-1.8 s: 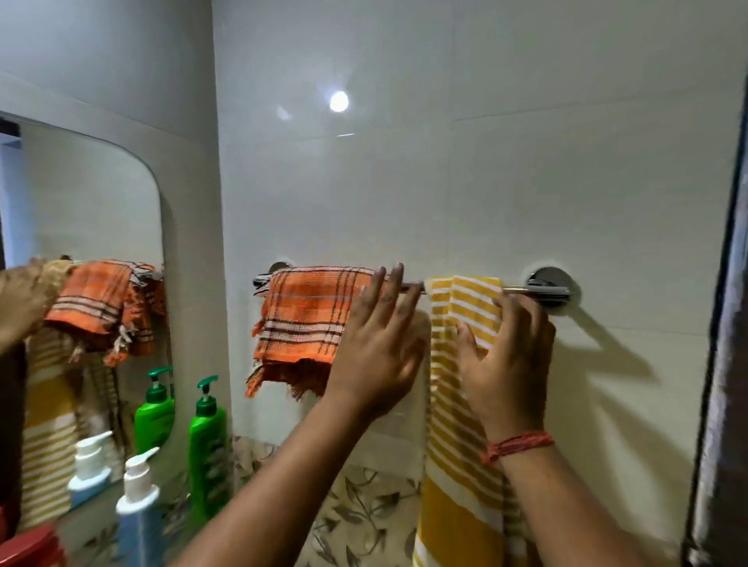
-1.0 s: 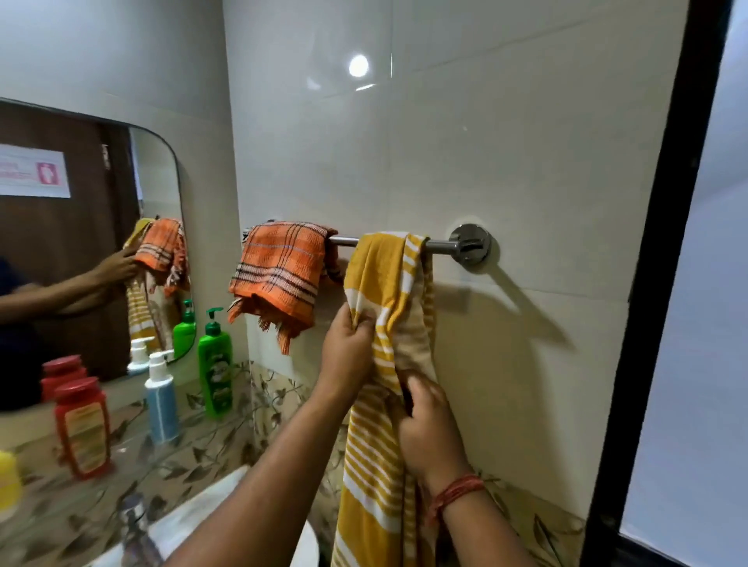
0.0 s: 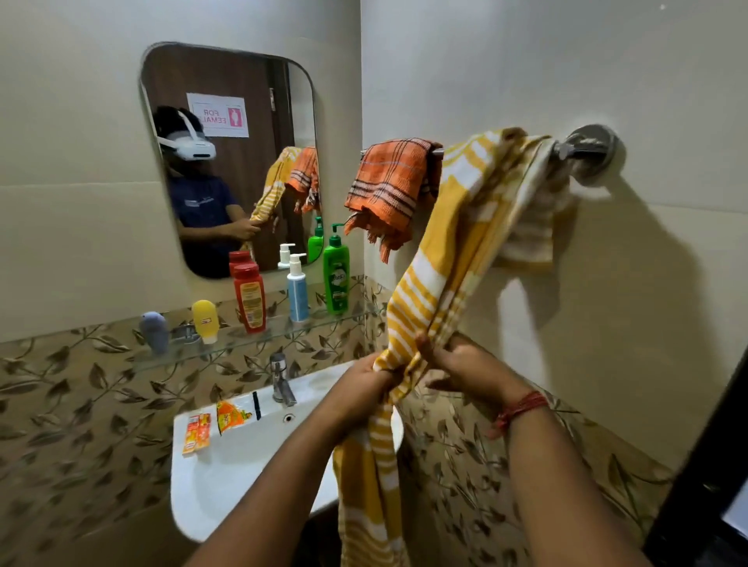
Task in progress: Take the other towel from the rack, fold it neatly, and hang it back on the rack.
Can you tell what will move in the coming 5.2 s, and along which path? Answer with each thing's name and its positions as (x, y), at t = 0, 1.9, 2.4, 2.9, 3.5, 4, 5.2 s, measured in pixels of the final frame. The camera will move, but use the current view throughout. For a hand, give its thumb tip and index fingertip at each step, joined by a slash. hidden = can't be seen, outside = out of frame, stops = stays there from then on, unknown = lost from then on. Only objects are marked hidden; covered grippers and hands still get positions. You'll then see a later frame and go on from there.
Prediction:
yellow and white striped towel: (415, 327) (328, 362) (306, 368) (241, 383) (240, 383) (292, 362) (288, 405)
left hand: (404, 373)/(415, 365) (280, 313)/(282, 300) (276, 312)/(275, 323) (236, 287)/(246, 294) (256, 293)/(250, 309) (225, 355)/(227, 360) (261, 323)/(257, 320)

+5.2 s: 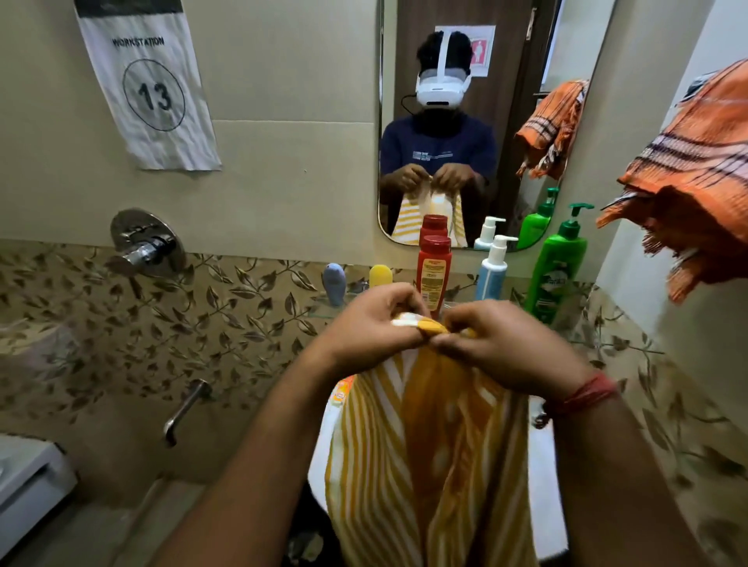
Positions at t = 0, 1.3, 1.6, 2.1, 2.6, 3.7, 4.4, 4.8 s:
yellow and white striped towel: (432, 462) (432, 420) (424, 441) (412, 429) (400, 437) (415, 412) (405, 390) (396, 399)
left hand: (429, 336)/(425, 330) (387, 300)/(381, 304) (432, 333)/(429, 340) (408, 323)/(412, 337) (435, 337)/(444, 309) (402, 297)/(399, 305) (307, 258)/(304, 267) (293, 259)/(293, 269)
right hand: (425, 342)/(432, 344) (490, 311)/(498, 320) (448, 335)/(462, 332) (440, 341)/(449, 342) (421, 331)/(441, 329) (456, 331)/(455, 299) (508, 332)/(505, 332) (523, 350)/(523, 350)

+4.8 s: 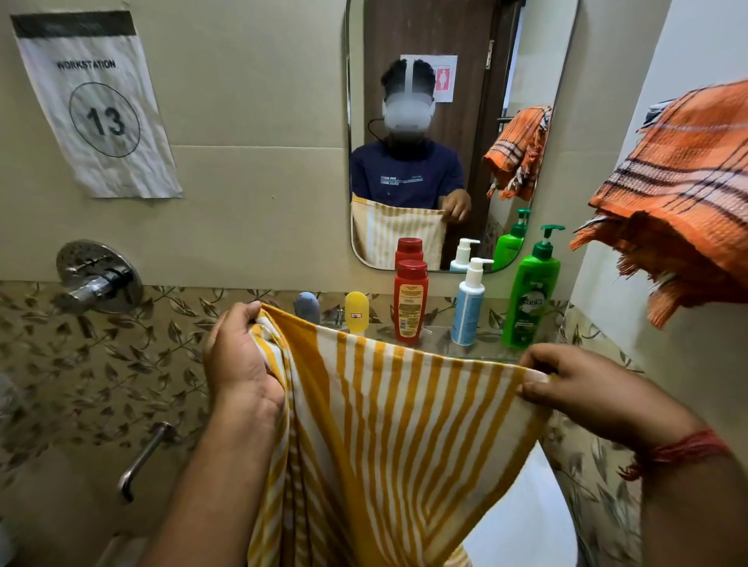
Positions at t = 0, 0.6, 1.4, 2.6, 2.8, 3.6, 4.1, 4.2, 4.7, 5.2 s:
yellow and white striped towel: (380, 450) (390, 482) (395, 481) (359, 475) (334, 458) (300, 467) (311, 482) (307, 481) (315, 482) (332, 477)
left hand: (260, 296)/(261, 305) (381, 292)/(410, 309) (381, 355)/(397, 342) (357, 338)/(389, 305) (312, 306)/(333, 276) (300, 298)/(311, 266) (317, 320)/(330, 286) (313, 316)/(326, 283) (321, 318)/(329, 287) (320, 329)/(341, 292)
right hand: (513, 386)/(513, 386) (392, 361)/(391, 358) (382, 359)/(399, 360) (357, 409)/(356, 411) (349, 394)/(354, 405) (305, 404)/(318, 406) (323, 375)/(333, 364) (326, 372)/(321, 371) (337, 366)/(327, 365) (344, 359)/(334, 355)

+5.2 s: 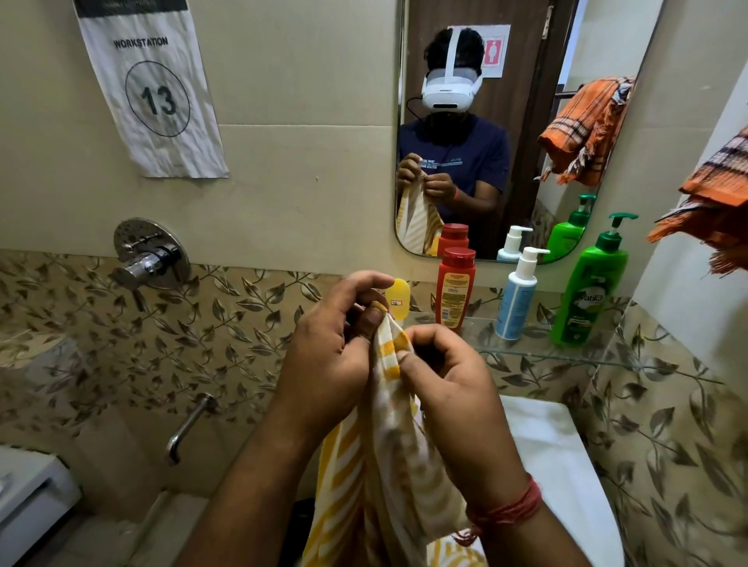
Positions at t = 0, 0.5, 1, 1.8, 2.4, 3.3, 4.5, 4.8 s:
yellow and white striped towel: (383, 474) (383, 449) (373, 464) (351, 468) (358, 466) (408, 497) (372, 452) (367, 454)
left hand: (372, 318)/(396, 280) (317, 280)/(321, 256) (243, 277)/(235, 260) (211, 268)/(199, 245) (244, 277)/(231, 256) (419, 338)/(403, 324) (252, 276)/(254, 281) (240, 286)/(242, 292)
right hand: (396, 351)/(386, 346) (446, 400)/(426, 394) (484, 433)/(462, 430) (396, 462)/(402, 476) (440, 440)/(439, 457) (411, 355)/(394, 364) (493, 437)/(512, 463) (505, 423)/(507, 440)

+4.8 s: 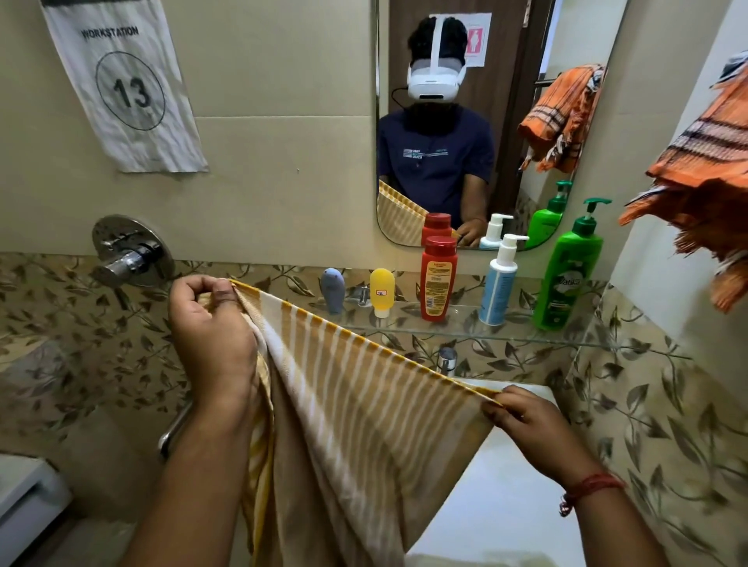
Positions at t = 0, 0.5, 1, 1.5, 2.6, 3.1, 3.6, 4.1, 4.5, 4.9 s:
yellow and white striped towel: (351, 438) (365, 442) (371, 475) (396, 466) outside outside outside (405, 558) (401, 552) (398, 532)
left hand: (219, 278)/(221, 284) (212, 288)/(211, 289) (345, 286)/(351, 290) (391, 307)/(392, 285) (405, 380)/(408, 354) (472, 438)/(484, 427) (462, 440)/(484, 443) (254, 382)/(240, 372) (213, 370)/(195, 359) (228, 359)/(216, 347)
right hand: (485, 405)/(487, 420) (515, 404)/(509, 410) (455, 393)/(431, 375) (390, 331)/(395, 335) (433, 392)/(434, 392) (480, 433)/(508, 451) (476, 468)/(505, 481) outside (566, 553)/(582, 550) (535, 431)/(547, 433)

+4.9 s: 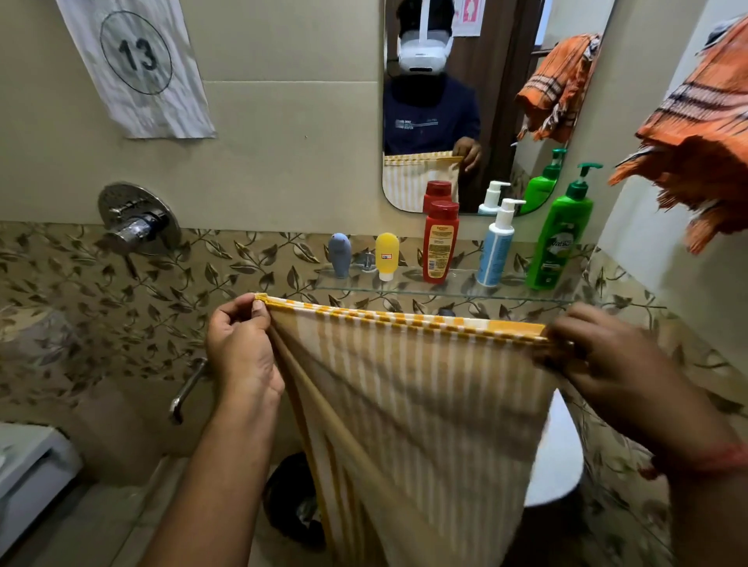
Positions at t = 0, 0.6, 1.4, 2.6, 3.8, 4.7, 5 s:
yellow and white striped towel: (421, 438) (424, 423) (436, 383) (417, 387) (447, 363) (453, 346) (453, 335)
left hand: (260, 308)/(251, 295) (283, 286)/(275, 274) (328, 289)/(334, 267) (419, 284)/(420, 265) (378, 274)/(380, 236) (378, 233)/(367, 212) (415, 262)/(409, 242)
right hand: (536, 354)/(546, 354) (558, 336)/(562, 328) (571, 344)/(544, 317) (424, 278)/(440, 274) (502, 279)/(507, 270) (536, 238)/(545, 210) (541, 229)/(553, 198)

